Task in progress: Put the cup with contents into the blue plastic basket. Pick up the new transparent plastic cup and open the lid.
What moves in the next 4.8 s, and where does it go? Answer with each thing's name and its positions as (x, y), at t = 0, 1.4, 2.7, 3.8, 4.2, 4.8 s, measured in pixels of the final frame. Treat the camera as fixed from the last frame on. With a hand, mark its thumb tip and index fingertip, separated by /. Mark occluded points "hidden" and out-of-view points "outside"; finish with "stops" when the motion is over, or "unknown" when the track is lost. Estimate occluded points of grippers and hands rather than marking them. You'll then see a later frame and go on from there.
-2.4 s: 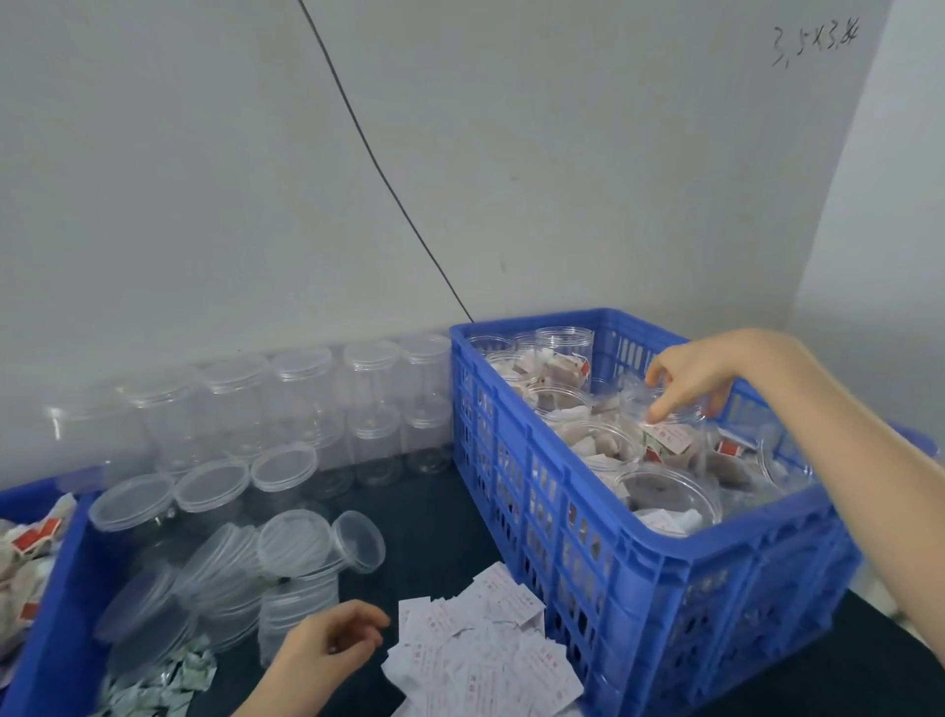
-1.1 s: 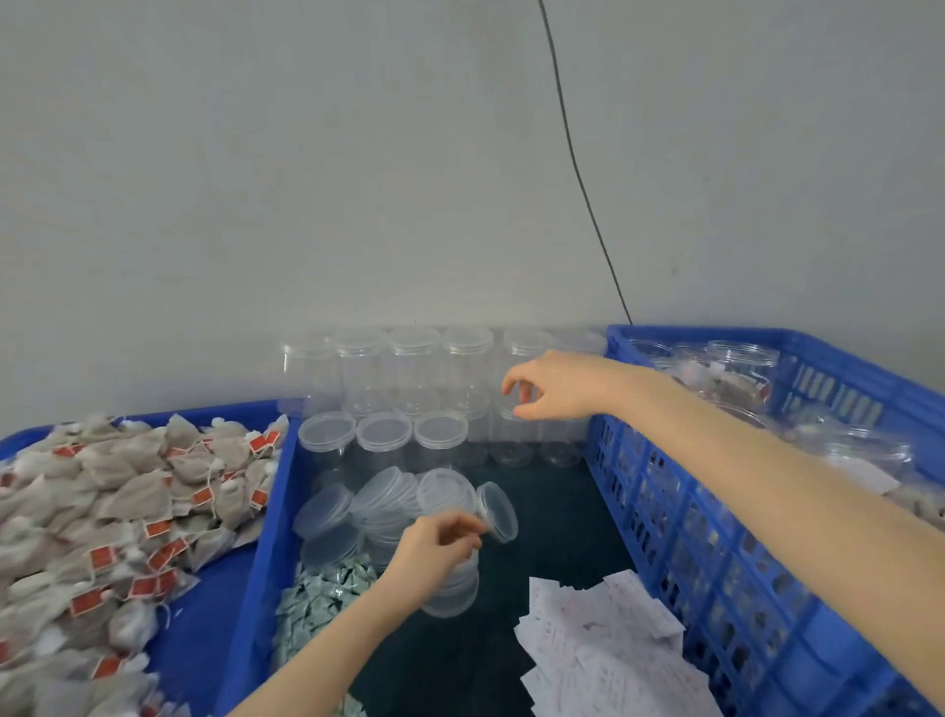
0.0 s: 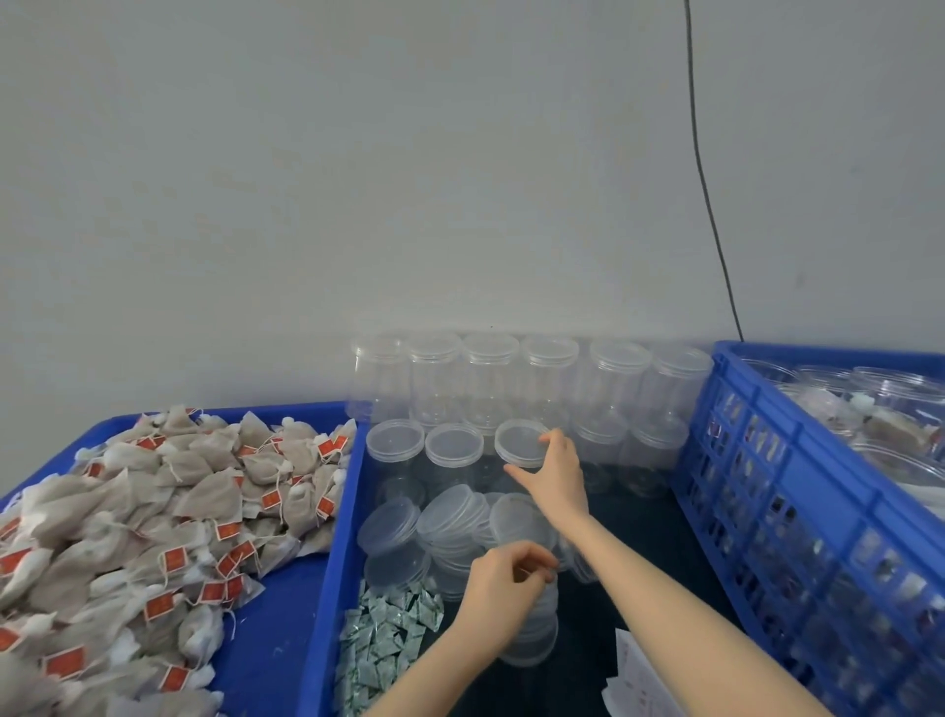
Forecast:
clear plastic cup: (521, 473) (550, 611) (542, 613) (559, 581) (563, 577) (562, 564)
clear plastic screw lid: (521, 441) (544, 525) (536, 515) (559, 524) (544, 543) (542, 529)
left hand: (533, 576)/(562, 572) (566, 541)/(533, 506) (536, 535)/(520, 512) (597, 537)/(566, 481) (562, 613)/(578, 486) (579, 575)/(540, 452)
right hand: (505, 464)/(536, 442) (533, 599)/(527, 540) (517, 612)/(516, 526) (511, 607)/(564, 516) (527, 611)/(568, 508) (535, 599)/(570, 501)

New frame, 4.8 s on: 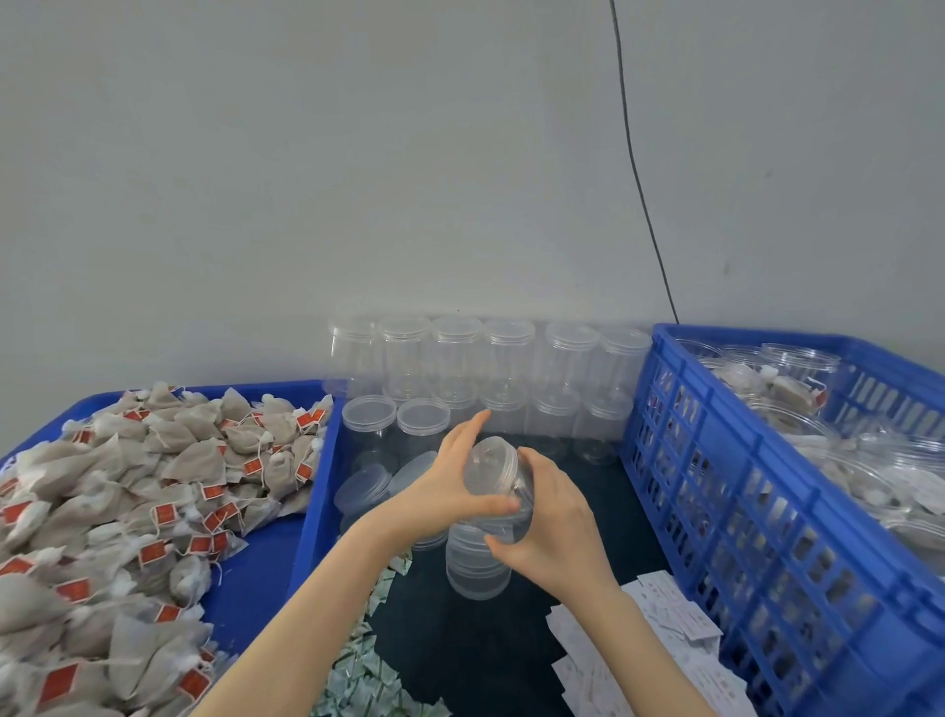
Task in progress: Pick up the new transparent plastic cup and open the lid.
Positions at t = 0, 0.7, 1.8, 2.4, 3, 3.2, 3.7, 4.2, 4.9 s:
clear plastic cup: (506, 498) (516, 508) (521, 513) (524, 511) (526, 511) (527, 512) (532, 514) (538, 510) (563, 515)
clear plastic screw lid: (490, 470) (493, 487) (497, 498) (500, 496) (501, 497) (499, 493) (508, 502) (497, 489) (484, 453)
left hand: (519, 505)/(492, 409) (521, 535)/(493, 423) (516, 554)/(507, 434) (518, 560)/(505, 429) (514, 558)/(503, 434) (512, 529)/(496, 446) (522, 552)/(524, 439) (508, 473)/(497, 440) (503, 470)/(473, 422)
right hand: (486, 531)/(517, 451) (496, 544)/(519, 465) (499, 550)/(515, 469) (499, 548)/(523, 466) (503, 547)/(525, 465) (506, 547)/(527, 468) (508, 545)/(531, 468) (515, 546)/(538, 466) (535, 558)/(577, 473)

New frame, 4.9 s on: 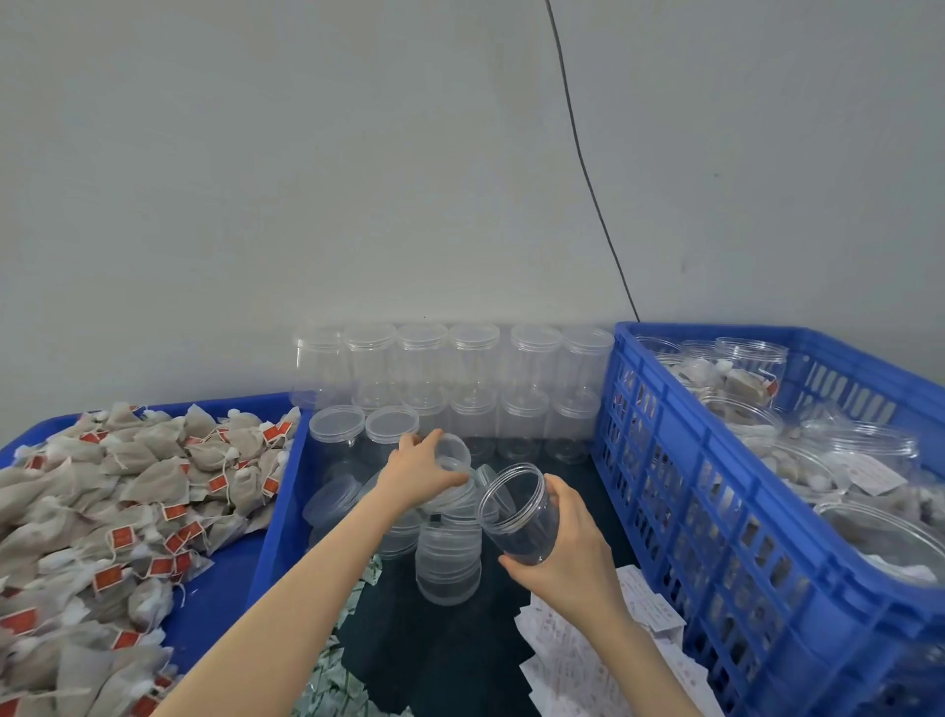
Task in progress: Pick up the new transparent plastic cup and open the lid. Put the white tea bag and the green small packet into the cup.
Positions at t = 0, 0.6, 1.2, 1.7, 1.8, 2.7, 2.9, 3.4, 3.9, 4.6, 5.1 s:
clear plastic cup: (524, 516) (518, 521) (478, 520) (338, 558) (335, 568) (307, 596) (304, 599) (303, 602) (302, 600) (318, 590) (307, 600)
clear plastic screw lid: (449, 458) (450, 486) (443, 494) stops
white tea bag with red tag: hidden hidden hidden hidden hidden hidden hidden (186, 519) (262, 457) (316, 584) (314, 620)
left hand: (468, 474)/(439, 427) (463, 509)/(445, 460) (431, 469)/(420, 426) (229, 548)/(218, 505) (210, 569)/(207, 532) (102, 538)/(116, 532) (117, 506)/(119, 515) (188, 515)/(178, 516) (252, 444)/(262, 429) (320, 565)/(335, 563) (315, 604)/(323, 597)
right hand: (497, 560)/(537, 473) (490, 565)/(530, 480) (444, 566)/(485, 478) (302, 615)/(342, 508) (294, 630)/(340, 519) (266, 668)/(312, 550) (264, 675)/(310, 553) (257, 683)/(312, 554) (260, 680)/(313, 551) (269, 656)/(326, 527) (265, 677)/(316, 539)

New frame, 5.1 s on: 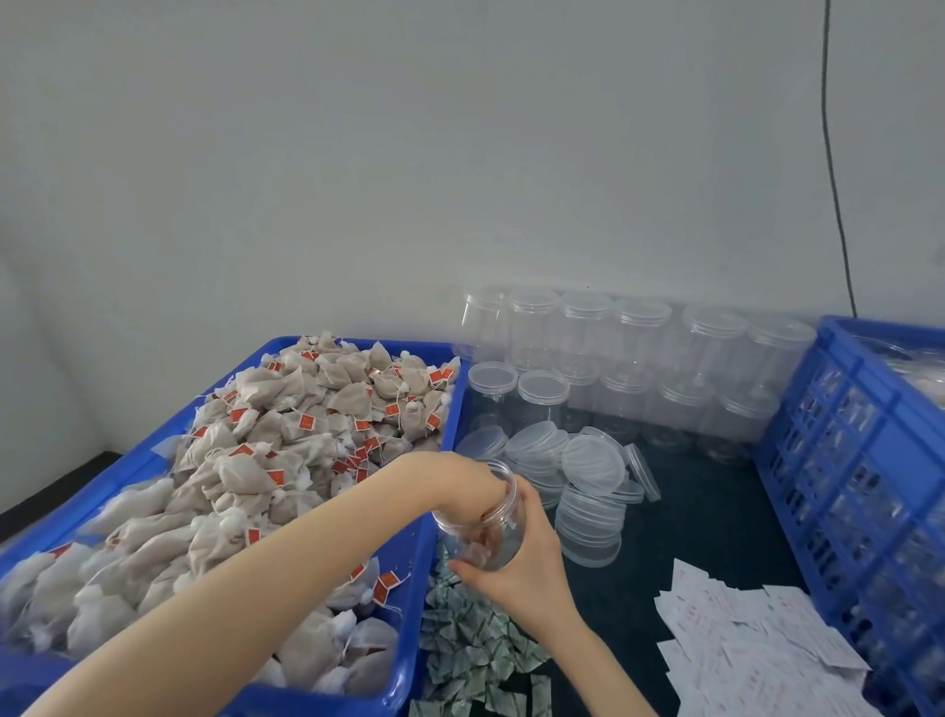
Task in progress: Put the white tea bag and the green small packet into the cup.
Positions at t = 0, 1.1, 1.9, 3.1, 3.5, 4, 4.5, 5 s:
white tea bag with red tag: hidden (337, 540) (421, 413) (504, 534) (502, 539) (501, 541) (499, 547) (491, 550)
white tea bag with red tag: hidden hidden hidden hidden (353, 587) (381, 546) (400, 495) (475, 426)
left hand: (484, 525)/(487, 522) (334, 541)/(349, 530) (424, 396)/(430, 393) (495, 477)/(517, 485) (358, 611)/(351, 594) (397, 531)/(389, 520) (410, 480)/(399, 475) (485, 401)/(469, 388)
right hand: (445, 570)/(493, 470) (445, 559)/(495, 466) (453, 559)/(500, 469) (459, 555)/(509, 467) (456, 551)/(506, 467) (456, 559)/(503, 472) (453, 566)/(503, 476) (441, 570)/(493, 476)

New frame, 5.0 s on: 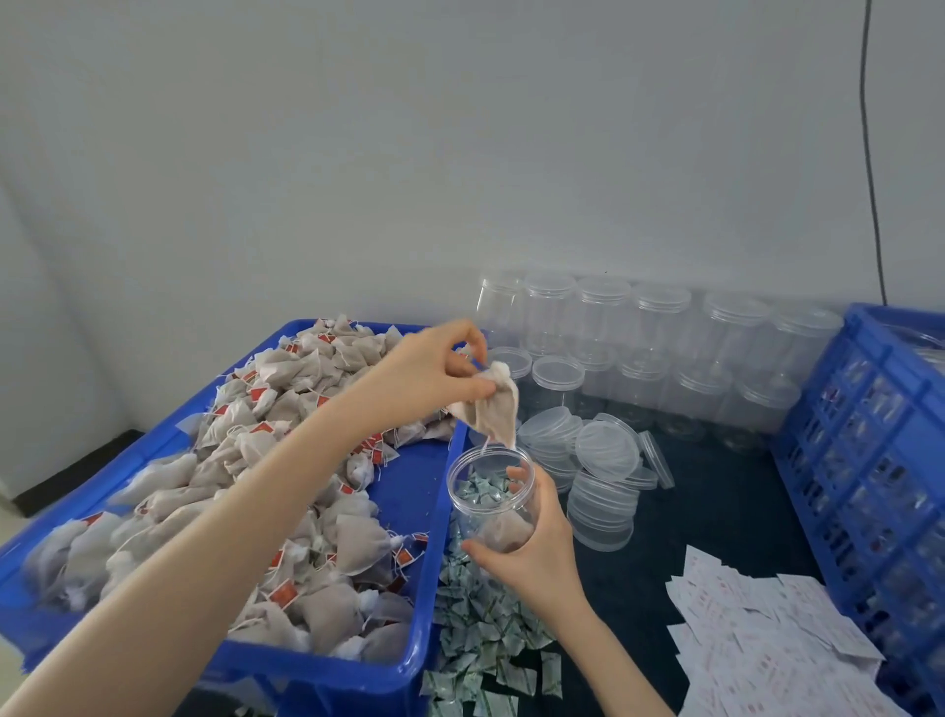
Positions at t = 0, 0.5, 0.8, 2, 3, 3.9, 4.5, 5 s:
white tea bag with red tag: (492, 407) (514, 510) (502, 523) (510, 534) hidden hidden hidden hidden
white tea bag with red tag: (359, 541) hidden hidden (360, 554) (490, 484) (506, 507) (497, 517) (497, 518)
white tea bag with red tag: hidden hidden hidden hidden hidden hidden (342, 420) (364, 388)
left hand: (502, 382)/(486, 369) (513, 484)/(519, 503) (521, 506)/(530, 512) (382, 515)/(408, 518) (510, 458)/(514, 446) (389, 412)/(405, 390) (325, 434)/(335, 428) (335, 357)/(355, 337)

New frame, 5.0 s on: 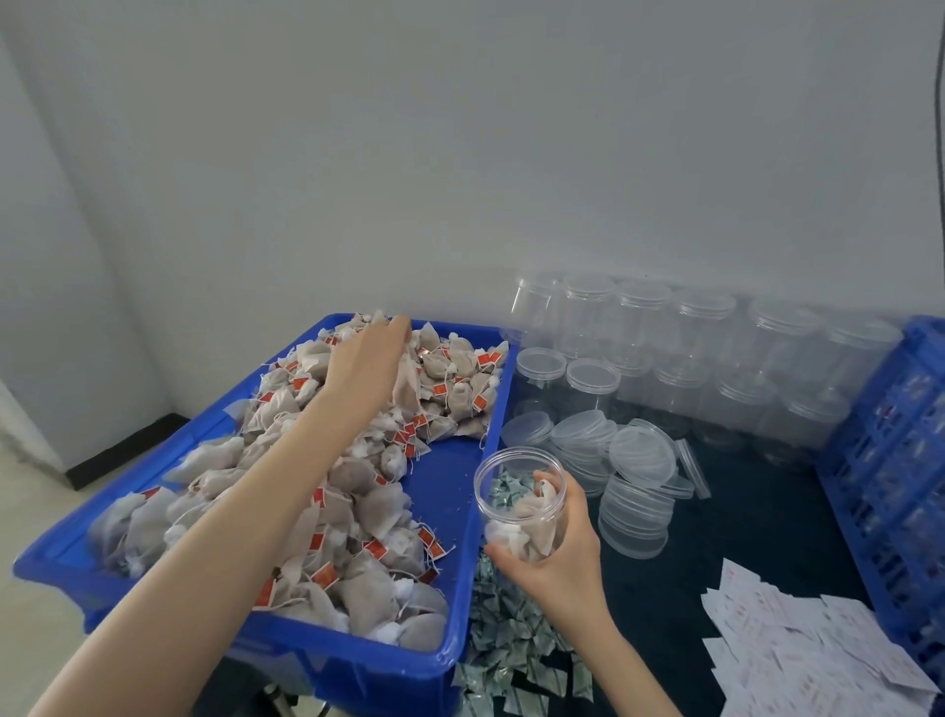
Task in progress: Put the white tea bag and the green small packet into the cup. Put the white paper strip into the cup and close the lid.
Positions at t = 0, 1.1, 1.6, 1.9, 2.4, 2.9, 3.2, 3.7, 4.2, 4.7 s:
clear plastic cup: (521, 504) (548, 503) (586, 516) (623, 511) (669, 521) (681, 525) (680, 526) (686, 520) (701, 530) (765, 538)
white tea bag with red tag: (405, 381) (558, 488) (590, 522) (627, 500) (667, 512) (675, 515) (674, 516) (675, 508) (695, 538) (745, 525)
small green packet: hidden hidden hidden hidden hidden hidden hidden (706, 489) (740, 516) (773, 542)
left hand: (379, 351)/(398, 332) (570, 459)/(572, 460) (596, 500)/(593, 523) (632, 485)/(659, 484) (565, 510)/(565, 500) (543, 496)/(553, 482) (553, 487)/(554, 485) (696, 478)/(706, 478) (712, 494)/(708, 500) (715, 462)/(716, 462)
right hand: (479, 551)/(536, 468) (499, 540)/(557, 459) (534, 547)/(603, 470) (570, 535)/(643, 463) (615, 556)/(687, 491) (624, 561)/(698, 497) (624, 563)/(695, 496) (631, 548)/(707, 480) (639, 558)/(721, 489) (698, 570)/(786, 510)

